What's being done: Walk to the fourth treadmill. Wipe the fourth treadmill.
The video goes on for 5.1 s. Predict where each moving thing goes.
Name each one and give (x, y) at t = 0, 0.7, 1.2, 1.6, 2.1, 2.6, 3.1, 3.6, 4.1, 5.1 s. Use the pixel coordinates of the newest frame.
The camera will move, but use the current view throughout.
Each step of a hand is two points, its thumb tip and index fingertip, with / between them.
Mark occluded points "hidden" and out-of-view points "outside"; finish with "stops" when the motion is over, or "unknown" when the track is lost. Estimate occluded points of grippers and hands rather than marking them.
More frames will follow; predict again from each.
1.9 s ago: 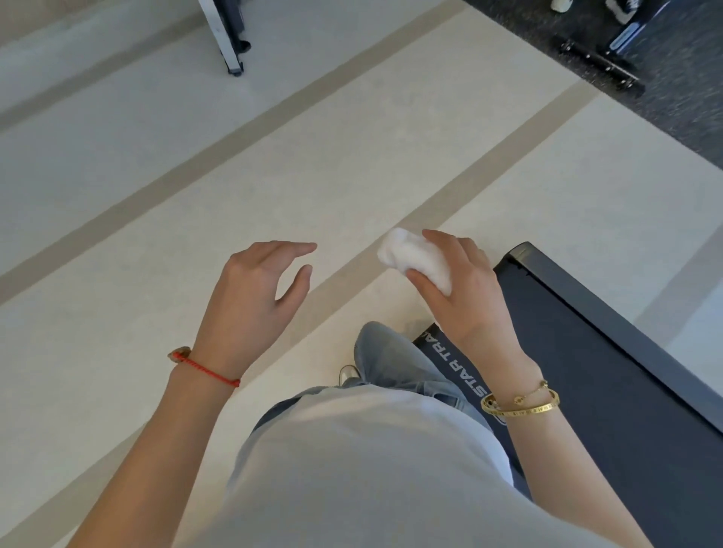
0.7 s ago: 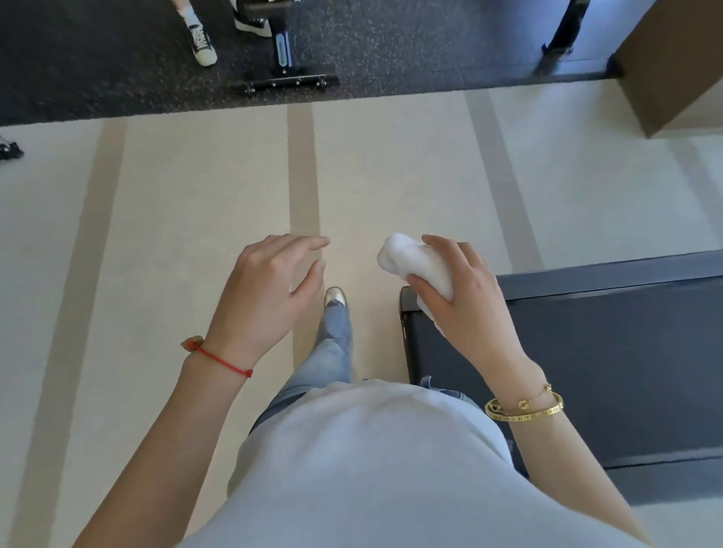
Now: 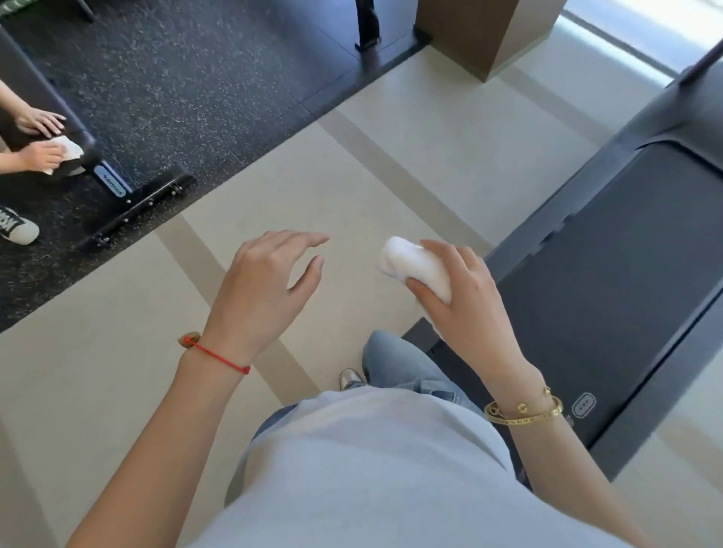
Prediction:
white cleaning cloth: (416, 266) (470, 95) (558, 17) outside outside outside outside outside outside outside
left hand: (316, 258)/(322, 241) (401, 67)/(407, 64) outside outside outside outside outside outside outside outside
right hand: (413, 278)/(423, 244) (467, 103)/(481, 83) (554, 24)/(572, 8) outside outside outside outside outside outside outside

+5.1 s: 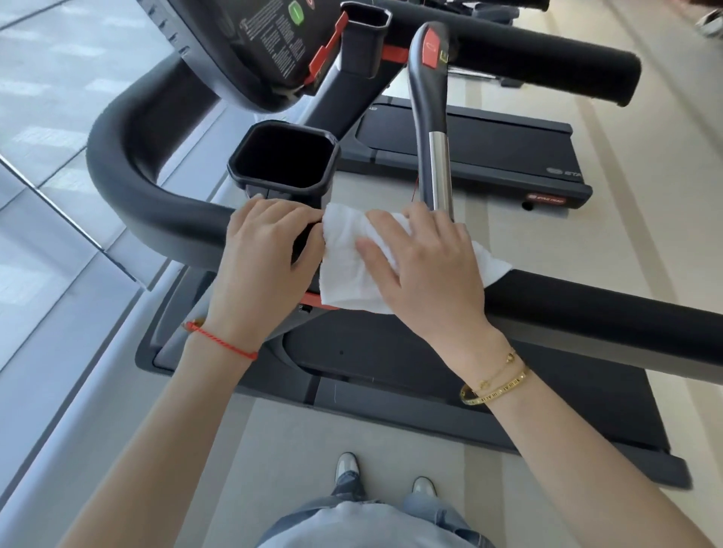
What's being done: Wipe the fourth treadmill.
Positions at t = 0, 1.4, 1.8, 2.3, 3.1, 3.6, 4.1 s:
white cleaning cloth: (359, 258) (637, 312) (657, 320) outside outside outside outside
left hand: (313, 224)/(320, 219) (603, 274)/(587, 317) (598, 275)/(574, 314) (696, 299)/(646, 315) outside/(682, 331) outside/(681, 328) outside/(680, 327)
right hand: (368, 235)/(380, 219) (658, 284)/(667, 315) (692, 293)/(679, 305) outside outside outside outside

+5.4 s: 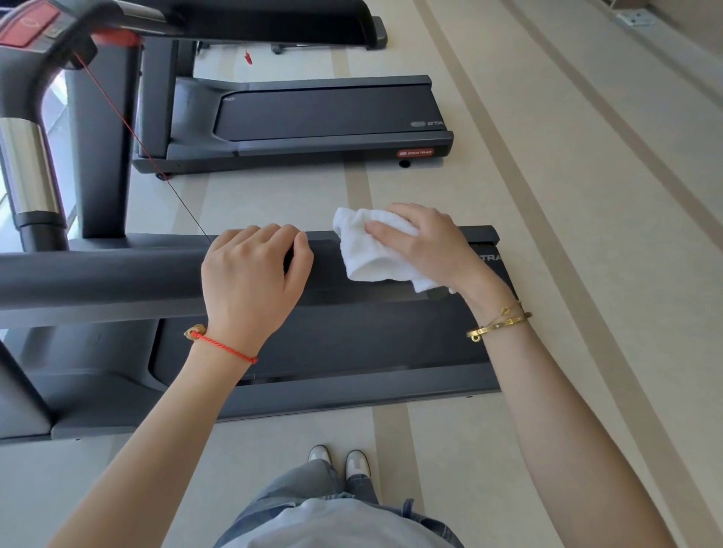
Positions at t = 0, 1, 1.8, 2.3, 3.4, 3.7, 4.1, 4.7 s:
white cleaning cloth: (377, 249) (356, 257) (142, 269) outside outside outside outside outside
left hand: (284, 226)/(282, 256) (280, 230)/(286, 237) (48, 237)/(67, 239) outside outside outside outside outside
right hand: (369, 222)/(393, 246) (357, 234)/(369, 220) (118, 244)/(163, 222) outside outside outside outside outside

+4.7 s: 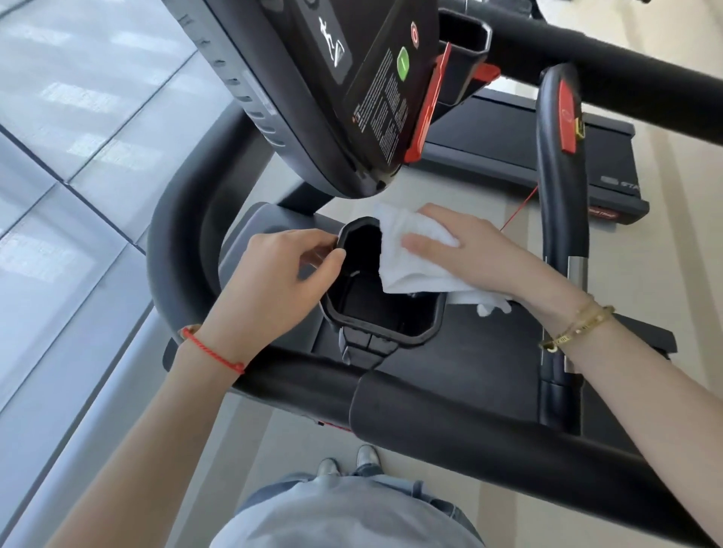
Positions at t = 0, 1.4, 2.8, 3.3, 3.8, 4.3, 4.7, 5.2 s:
white cleaning cloth: (412, 255) (377, 241) (428, 282) (431, 278) (400, 250) (392, 241) (357, 239) (355, 258)
left hand: (338, 248)/(343, 245) (349, 247)/(348, 242) (345, 248)/(346, 254) (344, 250)/(343, 243) (340, 254)/(341, 244) (341, 254)/(345, 252) (342, 279)/(334, 280) (324, 282)/(333, 286)
right hand: (404, 235)/(416, 242) (364, 237)/(389, 228) (426, 267)/(447, 281) (423, 252)/(446, 268) (392, 242)/(404, 238) (398, 239)/(384, 210) (375, 244)/(349, 210) (359, 255)/(326, 222)

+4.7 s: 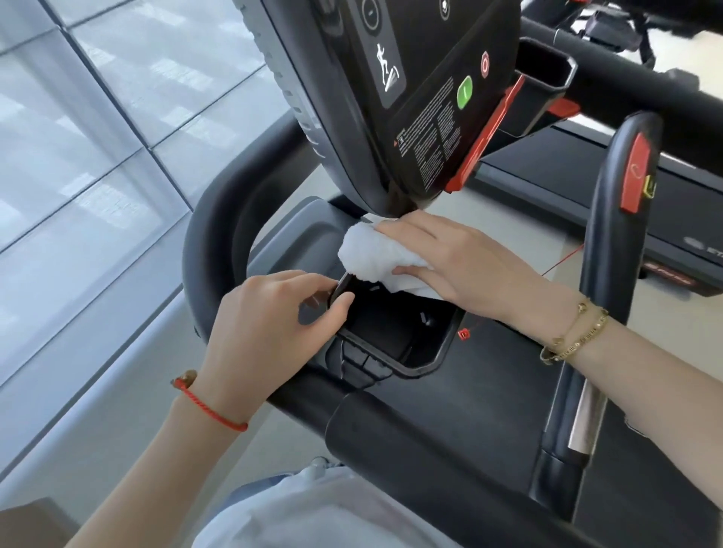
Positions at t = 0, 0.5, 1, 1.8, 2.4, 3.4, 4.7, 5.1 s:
white cleaning cloth: (378, 255) (372, 273) (369, 269) (343, 297) (366, 273) (438, 290) (403, 312) (410, 327)
left hand: (352, 291)/(346, 291) (335, 291)/(343, 296) (333, 290)/(344, 290) (304, 316)/(287, 352) (328, 308)/(334, 293) (361, 264)/(375, 246) (367, 266)/(384, 242) (368, 263)/(386, 237)
right hand: (395, 264)/(378, 226) (376, 271)/(353, 233) (368, 271)/(361, 238) (331, 307)/(314, 273) (356, 273)/(358, 238) (432, 270)/(456, 287) (405, 323)/(403, 268) (401, 325)/(386, 326)

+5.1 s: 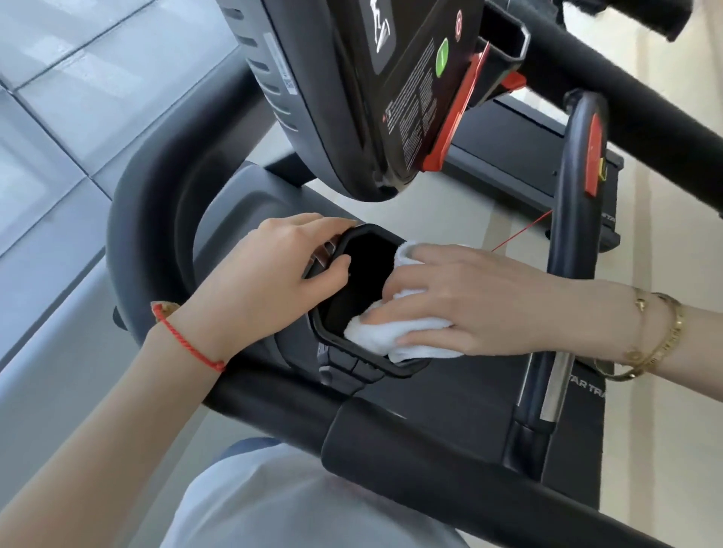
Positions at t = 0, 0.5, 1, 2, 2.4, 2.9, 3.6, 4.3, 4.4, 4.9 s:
white cleaning cloth: (398, 322) (389, 329) (395, 336) (397, 244) (388, 250) (385, 248) (408, 334) (371, 352) (374, 367) (377, 367)
left hand: (348, 255)/(363, 222) (346, 251)/(357, 216) (346, 250)/(355, 223) (347, 248)/(351, 236) (348, 250)/(338, 253) (347, 251)/(341, 254) (346, 245)/(369, 217) (355, 236)/(379, 220) stops
right hand: (392, 324)/(368, 320) (376, 331)/(381, 336) (389, 340)/(391, 341) (416, 255)/(391, 255) (390, 275)/(378, 260) (407, 228)/(393, 247) (381, 293)/(418, 317) (349, 301)/(357, 337) (338, 296)/(344, 334) (342, 301)/(349, 333)

